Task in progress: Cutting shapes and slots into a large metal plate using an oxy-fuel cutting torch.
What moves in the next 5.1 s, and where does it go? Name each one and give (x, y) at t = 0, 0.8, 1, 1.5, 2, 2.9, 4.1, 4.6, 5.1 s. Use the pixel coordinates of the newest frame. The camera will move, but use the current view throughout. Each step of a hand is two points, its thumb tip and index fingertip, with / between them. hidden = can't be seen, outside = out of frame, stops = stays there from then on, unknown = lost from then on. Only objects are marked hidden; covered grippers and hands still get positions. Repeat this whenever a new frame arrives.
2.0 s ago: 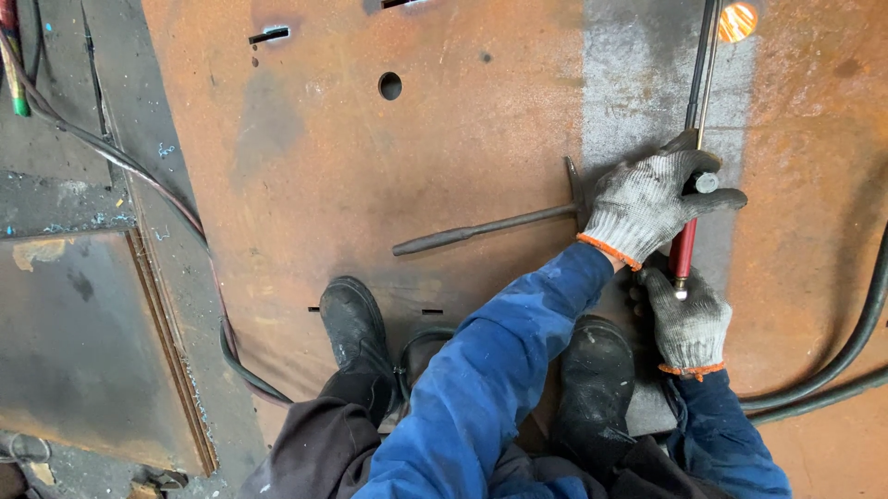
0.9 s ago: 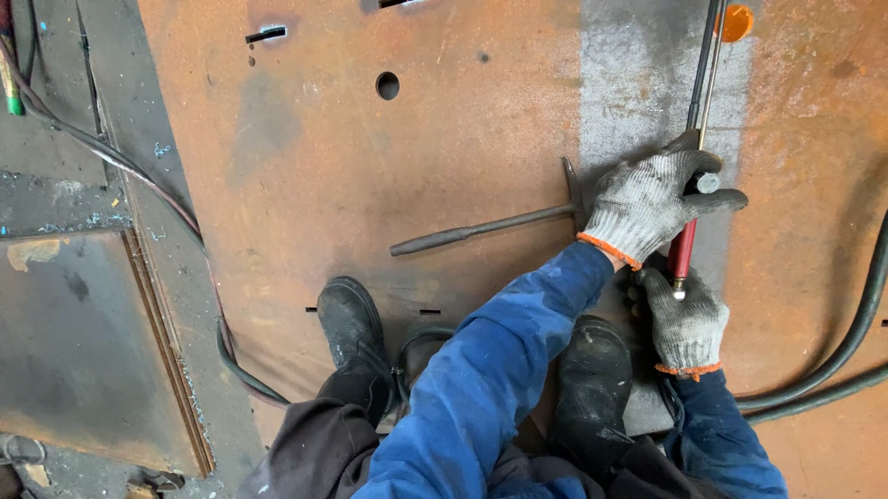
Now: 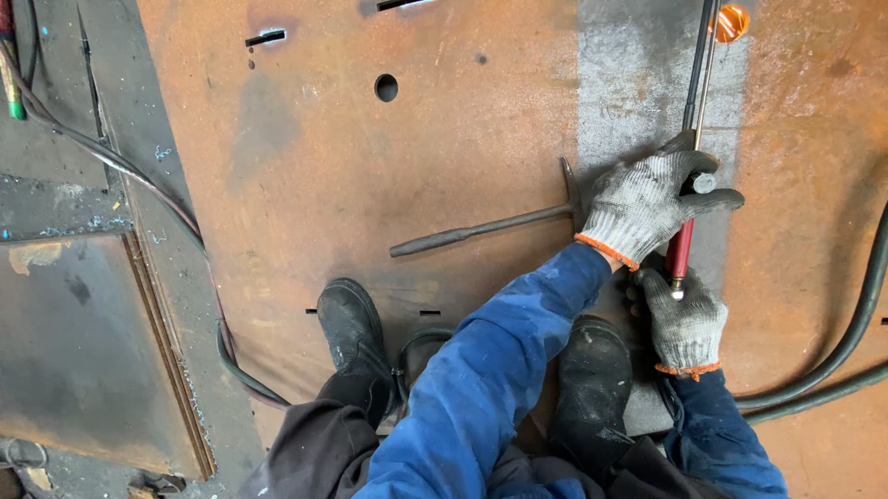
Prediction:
red-handled cutting torch: (690, 173) (748, 165) (814, 166) outside outside (813, 149) (828, 197) (876, 199) outside
metal chipping hammer: (499, 225) (504, 215) (506, 210) outside outside (587, 130) stops
left hand: (737, 203)/(711, 167) (457, 233)/(445, 225) (463, 232)/(450, 224) (586, 79)/(569, 79) (592, 27)/(570, 35) (758, 274)/(776, 170) (836, 241)/outside (752, 359)/(798, 340) (862, 271)/outside
right hand: (646, 274)/(661, 267) (683, 271)/(684, 254) (721, 276)/(721, 256) (766, 285)/(769, 264) (775, 287)/(781, 263) (744, 276)/(747, 253) (720, 321)/(731, 302) unknown

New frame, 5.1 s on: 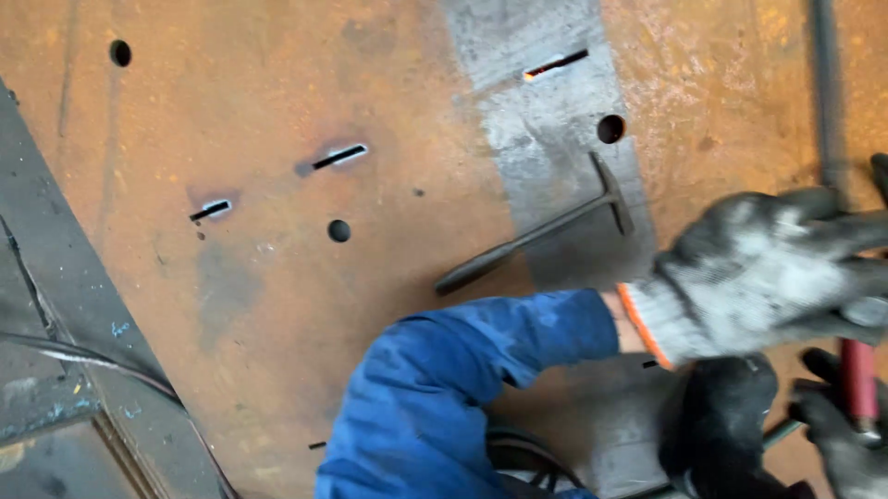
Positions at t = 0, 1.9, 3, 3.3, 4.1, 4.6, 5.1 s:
red-handled cutting torch: (846, 263) (774, 206) (846, 172) (872, 161) (861, 143) stops
left hand: (817, 327)/(835, 290) outside outside outside outside outside outside

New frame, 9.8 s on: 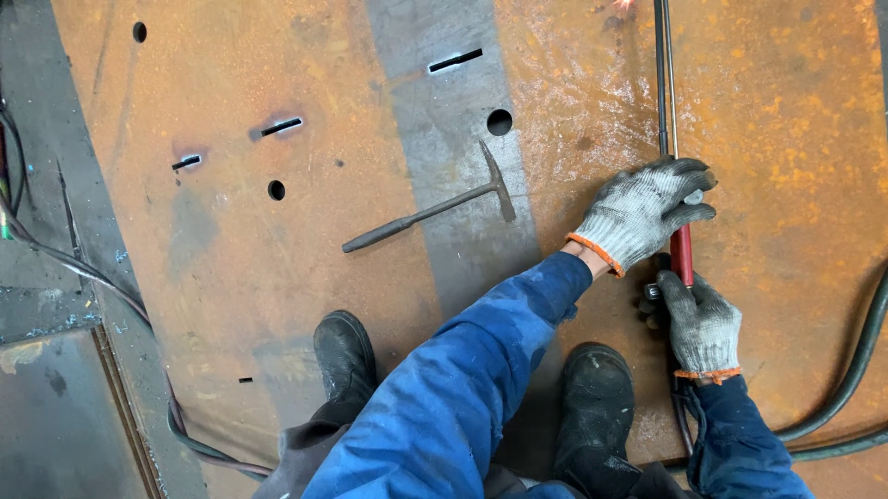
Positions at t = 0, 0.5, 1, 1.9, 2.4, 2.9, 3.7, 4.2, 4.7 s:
left hand: (708, 212)/(707, 178) (708, 213)/(708, 180) (708, 214)/(705, 181) (708, 217)/(703, 183) (709, 219)/(705, 182) (707, 220)/(701, 185) (706, 222)/(697, 188) stops

